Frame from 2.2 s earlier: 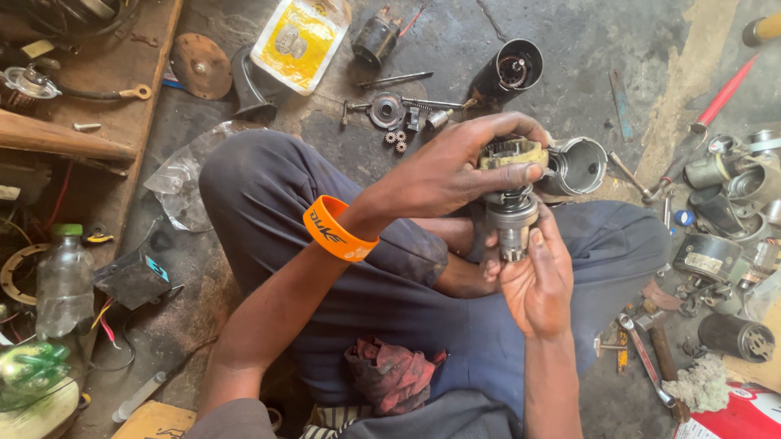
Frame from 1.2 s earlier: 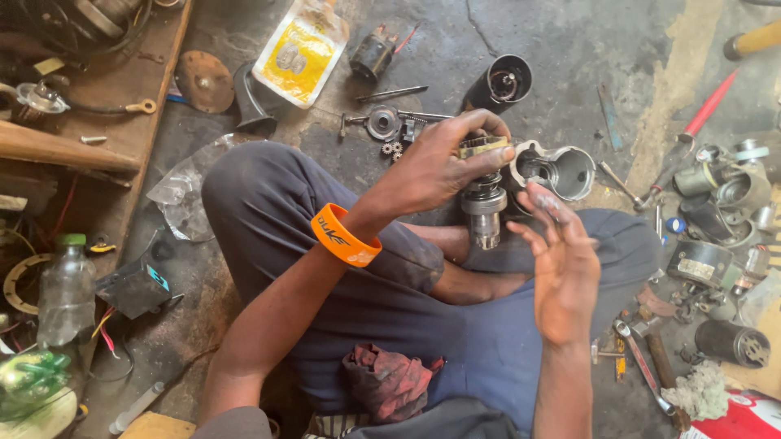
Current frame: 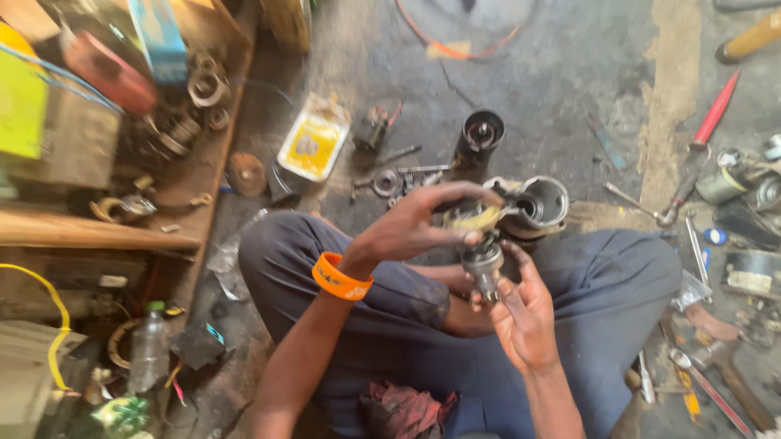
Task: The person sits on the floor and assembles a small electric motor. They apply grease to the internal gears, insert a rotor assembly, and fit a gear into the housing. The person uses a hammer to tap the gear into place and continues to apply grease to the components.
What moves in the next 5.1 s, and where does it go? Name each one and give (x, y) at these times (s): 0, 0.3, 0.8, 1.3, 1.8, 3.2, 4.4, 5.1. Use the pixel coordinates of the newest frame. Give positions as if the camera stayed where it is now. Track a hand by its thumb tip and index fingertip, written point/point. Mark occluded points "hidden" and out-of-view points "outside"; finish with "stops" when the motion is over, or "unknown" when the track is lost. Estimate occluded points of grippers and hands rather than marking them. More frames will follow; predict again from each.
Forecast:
pinion drive assembly with yellowish ring gear: (478, 241) (497, 261) (529, 295) (527, 298) (527, 334) (579, 190) (535, 203) (527, 206)
silver metal motor housing: (532, 205) (532, 205) (532, 205) (532, 205) (532, 205) (532, 205) (532, 205) (503, 218)
left hand: (475, 243)/(494, 204) (511, 272)/(531, 226) (548, 324)/(577, 262) (566, 342)/(551, 270) (545, 396)/(536, 307) (597, 211)/(563, 171) (490, 241)/(503, 170) (490, 229)/(489, 185)
right hand: (503, 281)/(502, 244) (525, 298)/(514, 254) (538, 340)/(547, 283) (513, 342)/(556, 309) (525, 357)/(560, 296) (578, 203)/(576, 189) (581, 200)/(585, 184) (521, 232)/(516, 163)

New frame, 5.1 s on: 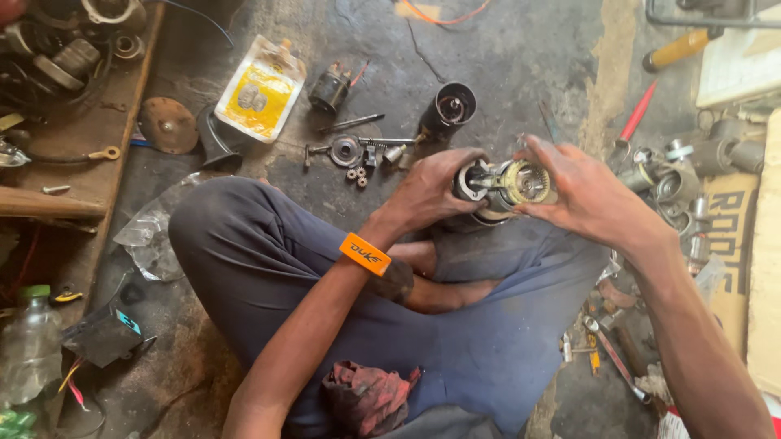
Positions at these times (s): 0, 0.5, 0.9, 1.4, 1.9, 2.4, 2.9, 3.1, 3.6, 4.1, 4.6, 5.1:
pinion drive assembly with yellowish ring gear: (525, 183) (518, 189) (519, 185) (520, 186) (521, 194) (524, 199) (537, 195) stops
silver metal motor housing: (492, 193) (489, 195) (494, 194) (493, 192) (494, 196) (499, 201) (525, 186) stops
red rag: (369, 395) (369, 395) (369, 395) (369, 395) (369, 395) (369, 395) (369, 395) (369, 395) (369, 395) (492, 394) (466, 347) (494, 345)
left hand: (480, 204)/(483, 158) (485, 208)/(484, 155) (483, 209)/(484, 158) (489, 202)/(479, 149) (493, 172)/(485, 138) (511, 166)/(491, 146) (526, 229)/(516, 166) (541, 237)/(535, 176) (463, 282)/(457, 237) outside/(537, 394) (521, 338)/(548, 324) (567, 395)/(577, 351)
right hand: (520, 210)/(521, 137) (510, 214)/(512, 140) (629, 131)/(643, 67) (559, 143)/(550, 117) (544, 214)/(549, 163) (536, 222)/(562, 179) (570, 237)/(608, 191) (666, 319)/(714, 286) (502, 410)/(492, 371) (537, 399)/(534, 384) (497, 366)/(500, 327) (470, 357)/(476, 327)

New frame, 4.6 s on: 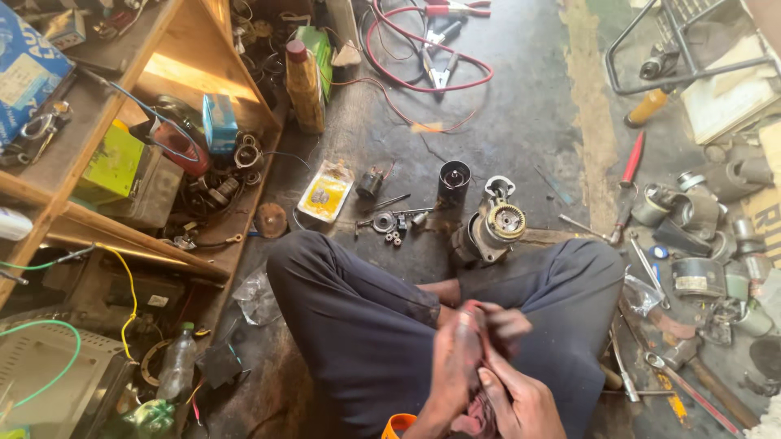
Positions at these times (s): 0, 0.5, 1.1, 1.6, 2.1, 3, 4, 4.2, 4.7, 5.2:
pinion drive assembly with yellowish ring gear: (505, 222) (505, 222) (505, 222) (505, 222) (488, 239) (494, 231) (489, 234) (490, 238) stops
silver metal motor housing: (489, 228) (489, 228) (489, 228) (489, 228) (502, 232) (494, 233) (505, 238) (507, 242) stops
red rag: (476, 378) (509, 383) (482, 429) (433, 419) (410, 386) stops
left hand: (468, 312)/(499, 310) (518, 357)/(530, 330) (490, 347)/(500, 344) (514, 268)/(459, 217) (470, 258)/(494, 209) (500, 258)/(479, 211) (494, 253)/(487, 209) stops
right hand: (493, 378)/(491, 344) (489, 397)/(489, 366) (506, 429)/(493, 405) outside/(438, 434) (494, 359)/(492, 312) (508, 198)/(504, 197) (520, 233)/(510, 227) (522, 248)/(510, 235) (524, 253)/(514, 242) (526, 246)/(519, 240)

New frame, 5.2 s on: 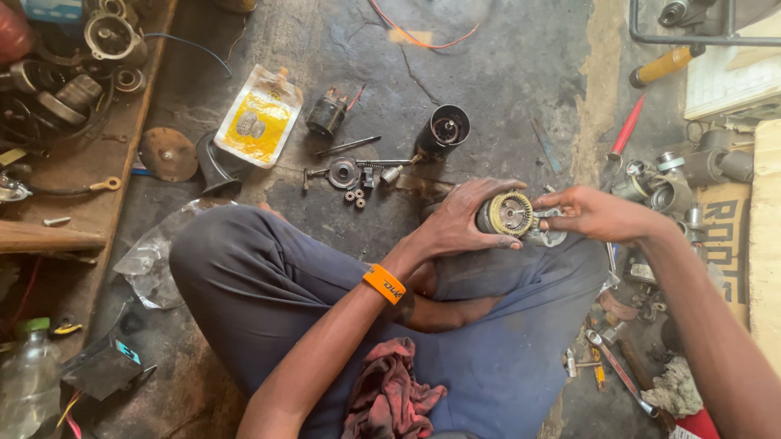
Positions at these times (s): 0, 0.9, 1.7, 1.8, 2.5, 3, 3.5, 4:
left hand: (516, 252)/(521, 184) (509, 261)/(521, 183) (512, 232)/(526, 196) (512, 230)/(525, 197) (509, 224)/(517, 188) stops
right hand: (544, 227)/(528, 209) (538, 237)/(527, 205) (539, 242)/(525, 214) (540, 239)/(525, 210) (540, 235)/(528, 215) (538, 235)/(528, 215) (532, 231)/(519, 215) (539, 233)/(518, 216)

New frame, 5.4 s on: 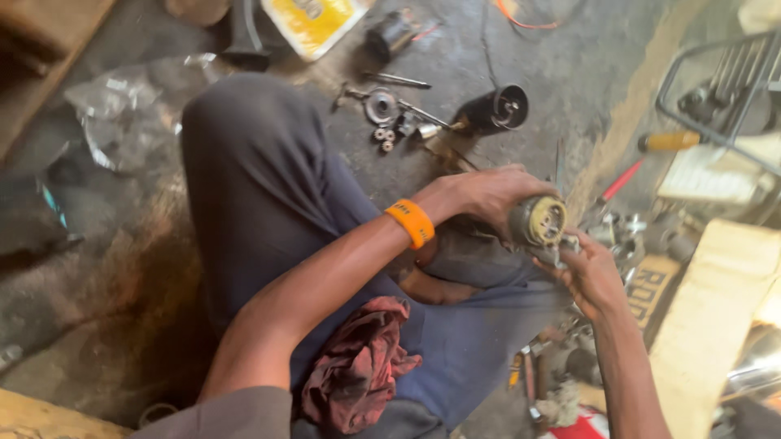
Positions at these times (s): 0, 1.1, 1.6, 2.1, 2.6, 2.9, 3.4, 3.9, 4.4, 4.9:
pinion drive assembly with yellowish ring gear: (544, 221) (653, 261) (632, 265) (629, 281) (613, 286) (589, 264) (534, 230) (517, 224) (507, 214) (507, 214)
silver metal motor housing: (542, 239) (623, 276) (602, 278) (597, 291) (582, 294) (565, 278) (535, 246) (518, 237) (486, 215) (486, 215)
red rag: (359, 366) (359, 366) (359, 366) (359, 366) (359, 366) (359, 366) (359, 366) (359, 366) (330, 328) (428, 321)
left hand: (501, 246)/(551, 204) (571, 272)/(651, 236) (548, 281)/(634, 241) (550, 288)/(638, 257) (539, 290)/(622, 263) (524, 278)/(592, 248) (511, 256)/(554, 215) (503, 257)/(539, 206) (496, 215)/(524, 160) (484, 358)/(501, 313)
right hand: (554, 249)/(548, 225) (633, 289)/(622, 266) (629, 305)/(633, 285) (614, 316)/(604, 298) (600, 319)/(594, 307) (584, 297)/(576, 283) (551, 263)/(547, 232) (570, 258)/(559, 247) (304, 353)/(318, 299) (446, 298)/(435, 294)

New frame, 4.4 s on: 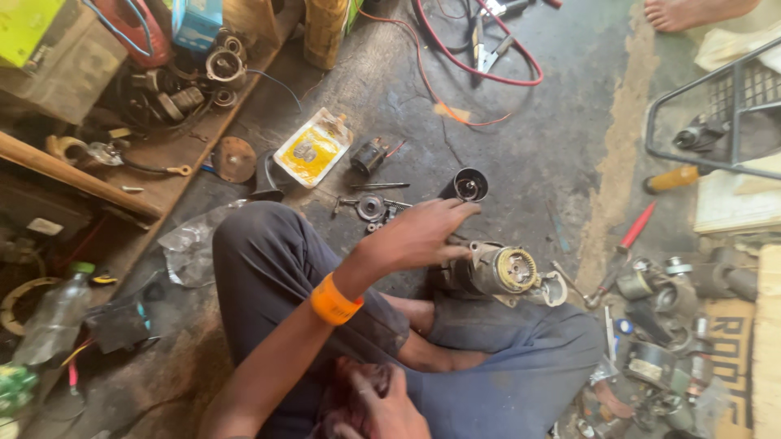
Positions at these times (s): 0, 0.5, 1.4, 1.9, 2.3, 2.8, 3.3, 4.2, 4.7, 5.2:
red rag: (364, 396) (458, 374) (359, 427) stops
yellow and white grease pouch: (314, 148) (314, 148) (314, 148) (314, 148) (314, 148) (314, 148) (314, 148) (314, 148) (314, 148) (366, 167)
left hand: (466, 258)/(474, 209) (486, 389)/(484, 340) (414, 226)/(398, 200) (411, 184)/(404, 171) (454, 193)/(456, 141) (436, 162)/(440, 120) (369, 173)/(368, 163) (379, 211)/(379, 213) (331, 108)/(330, 95) (380, 141)/(374, 132)
right hand: (348, 427)/(351, 372) (454, 345)/(443, 343) (433, 342)/(418, 336) (385, 260)/(375, 261) (381, 260)/(372, 261) (380, 260)/(372, 261) (373, 265)/(367, 263) (374, 266)/(369, 261) (388, 270)/(386, 266) (398, 248)/(392, 246)

